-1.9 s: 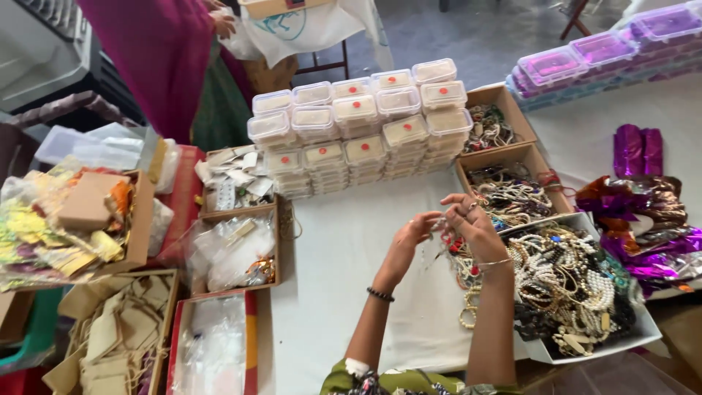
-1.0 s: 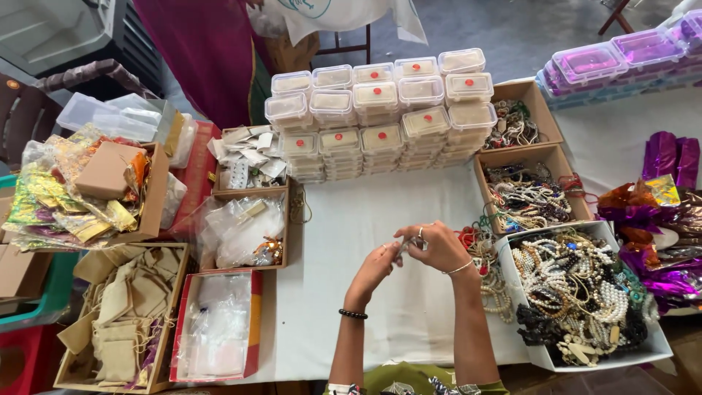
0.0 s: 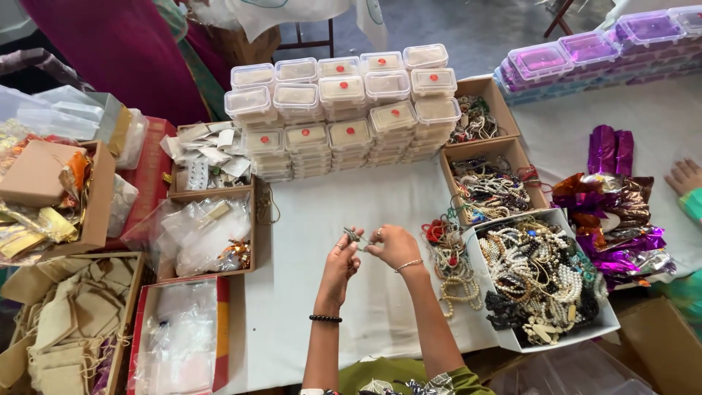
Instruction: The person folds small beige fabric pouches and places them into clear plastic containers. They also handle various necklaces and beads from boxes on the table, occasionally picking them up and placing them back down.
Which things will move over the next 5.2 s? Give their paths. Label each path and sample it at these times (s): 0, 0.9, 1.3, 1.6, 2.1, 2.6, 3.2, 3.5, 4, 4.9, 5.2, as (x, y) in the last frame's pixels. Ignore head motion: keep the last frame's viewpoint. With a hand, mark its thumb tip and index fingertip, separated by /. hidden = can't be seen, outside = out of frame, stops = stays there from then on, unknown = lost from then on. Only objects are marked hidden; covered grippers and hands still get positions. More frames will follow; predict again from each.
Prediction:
dark green beaded necklace: (356, 237) (370, 256) hidden hidden hidden (360, 278) (355, 285) (357, 285) (399, 268) (367, 270) (366, 272)
beige fabric pouch: hidden hidden hidden hidden hidden hidden (106, 316) (202, 267) (329, 261) (336, 259) (342, 259)
left hand: (352, 242)/(358, 230) (371, 258)/(367, 260) (363, 263)/(360, 265) (352, 268)/(352, 270) (357, 282)/(357, 278) (158, 285)/(163, 286) (120, 306)/(109, 324) (211, 278)/(200, 276) (309, 270)/(301, 259) (347, 263)/(347, 262) (358, 267)/(356, 265)
right hand: (370, 249)/(374, 243) (375, 248)/(359, 248) (363, 253)/(349, 252) (356, 262)/(343, 264) (357, 267)/(344, 270) (362, 266)/(350, 266) (357, 271)/(346, 273) (361, 269)/(346, 272) (405, 257)/(393, 254) (372, 254)/(358, 258) (365, 251)/(369, 265)

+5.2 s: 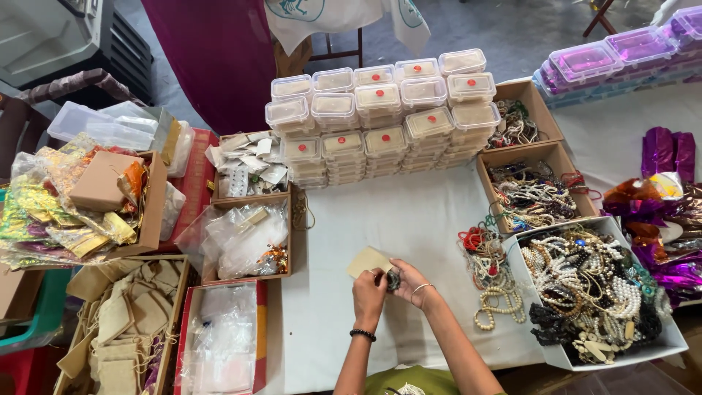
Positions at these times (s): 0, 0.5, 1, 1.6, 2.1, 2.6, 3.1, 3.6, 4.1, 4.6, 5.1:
beige fabric pouch: (369, 264) (373, 272) (391, 270) (394, 272) (389, 276) (389, 255) stops
left hand: (384, 274)/(382, 271) (391, 279)/(388, 278) (392, 289)/(397, 287) (409, 291)/(421, 292) (387, 275)/(389, 271) (379, 266)/(379, 272) (368, 283)/(364, 279) (386, 274)/(389, 266) (375, 278)/(380, 254) (381, 275)/(384, 273) (384, 279)/(386, 277)
right hand: (392, 257)/(395, 272) (388, 266)/(385, 270) (405, 269)/(398, 263) (398, 269)/(400, 260) (407, 260)/(415, 252) (407, 264)/(407, 248) (415, 271)/(414, 266) (400, 271)/(397, 268) (415, 271)/(402, 255) (402, 280)/(397, 276) (396, 278)/(397, 276)

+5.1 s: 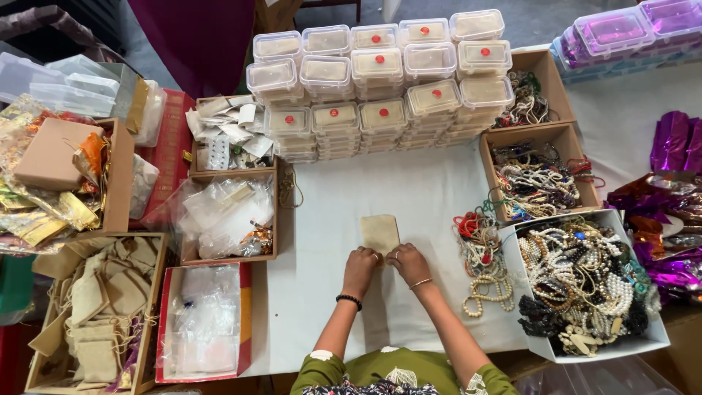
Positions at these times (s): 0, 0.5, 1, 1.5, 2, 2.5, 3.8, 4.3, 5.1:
beige fabric pouch: (380, 236) (378, 236) (376, 234) (376, 231) (379, 259) (381, 261) (386, 275) (390, 284) (388, 281)
left hand: (375, 261)/(377, 259) (371, 249)/(372, 245) (373, 260)/(369, 246) (362, 237)/(367, 227) (367, 262)/(362, 257) (368, 258)/(361, 258) (374, 275)/(370, 269) (375, 282)/(378, 277) (376, 282)/(372, 278)
right hand: (388, 261)/(389, 258) (392, 247)/(389, 239) (394, 254)/(389, 245) (397, 230)/(395, 224) (393, 253)/(394, 249) (392, 253)/(394, 252) (394, 267)/(397, 264) (399, 284)/(402, 277) (398, 277)/(402, 271)

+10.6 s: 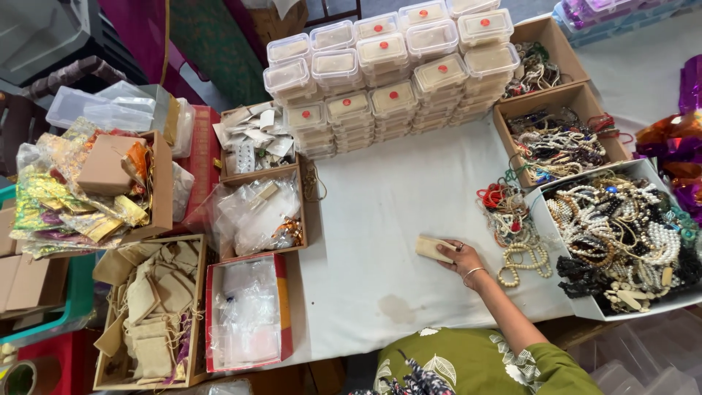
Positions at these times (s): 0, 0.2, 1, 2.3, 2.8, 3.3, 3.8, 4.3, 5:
beige fabric pouch: (434, 249) (434, 249) (446, 228) (411, 240) (411, 238) (413, 234) (401, 103) (394, 94) (394, 94)
clear plastic container: hidden hidden (401, 237) (407, 240) (410, 240) (413, 236) (400, 108) (397, 100) (390, 101)
right hand: (439, 245)/(439, 242) (439, 245)/(438, 242) (448, 235)/(450, 225) (421, 242)/(424, 221) (423, 241)/(422, 228) (427, 236)/(428, 224) (393, 124)/(393, 126) (412, 96)/(387, 108) (534, 183)/(539, 158)

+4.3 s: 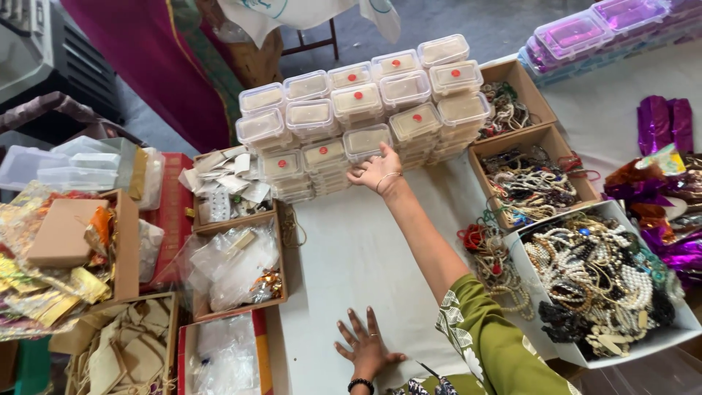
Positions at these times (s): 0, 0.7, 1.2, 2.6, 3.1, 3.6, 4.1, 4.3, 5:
tangled bunch of bead necklaces: (526, 183) (524, 184) (519, 181) (523, 168) stops
right hand: (382, 142)/(358, 152) (506, 219)/(509, 194) (519, 168)/(521, 150) (544, 162)/(540, 151) (518, 185)/(524, 186) (512, 200)/(519, 199) (525, 181)/(539, 178) (504, 196)/(520, 196) (551, 165)/(546, 177)

